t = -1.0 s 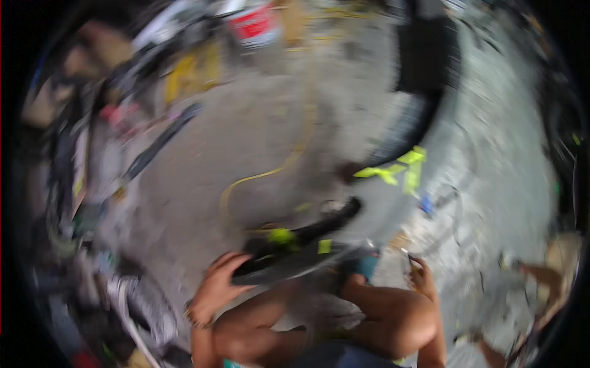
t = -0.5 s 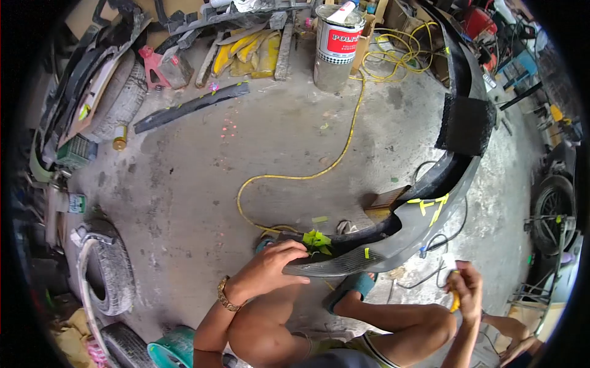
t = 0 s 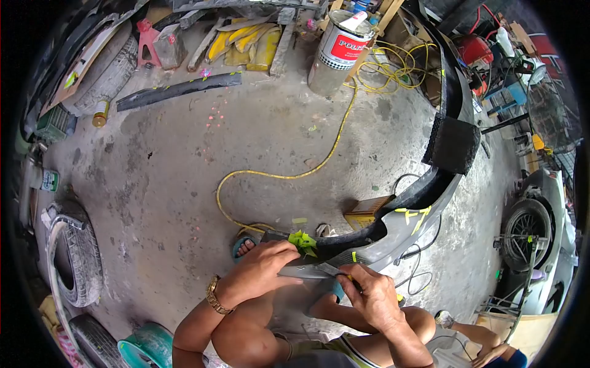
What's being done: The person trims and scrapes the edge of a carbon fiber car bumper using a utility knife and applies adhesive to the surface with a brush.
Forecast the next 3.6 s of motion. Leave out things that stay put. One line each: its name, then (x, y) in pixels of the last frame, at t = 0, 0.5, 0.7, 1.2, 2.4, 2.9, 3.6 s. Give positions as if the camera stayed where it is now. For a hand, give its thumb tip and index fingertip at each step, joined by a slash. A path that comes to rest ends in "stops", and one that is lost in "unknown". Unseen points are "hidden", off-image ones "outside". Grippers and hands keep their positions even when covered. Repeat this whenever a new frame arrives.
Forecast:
right hand: (341, 278)/(344, 271) (337, 277)/(340, 270) (337, 285)/(341, 275) (333, 300)/(334, 281) (332, 274)/(340, 271) (335, 283)/(337, 277) (343, 276)/(348, 274)

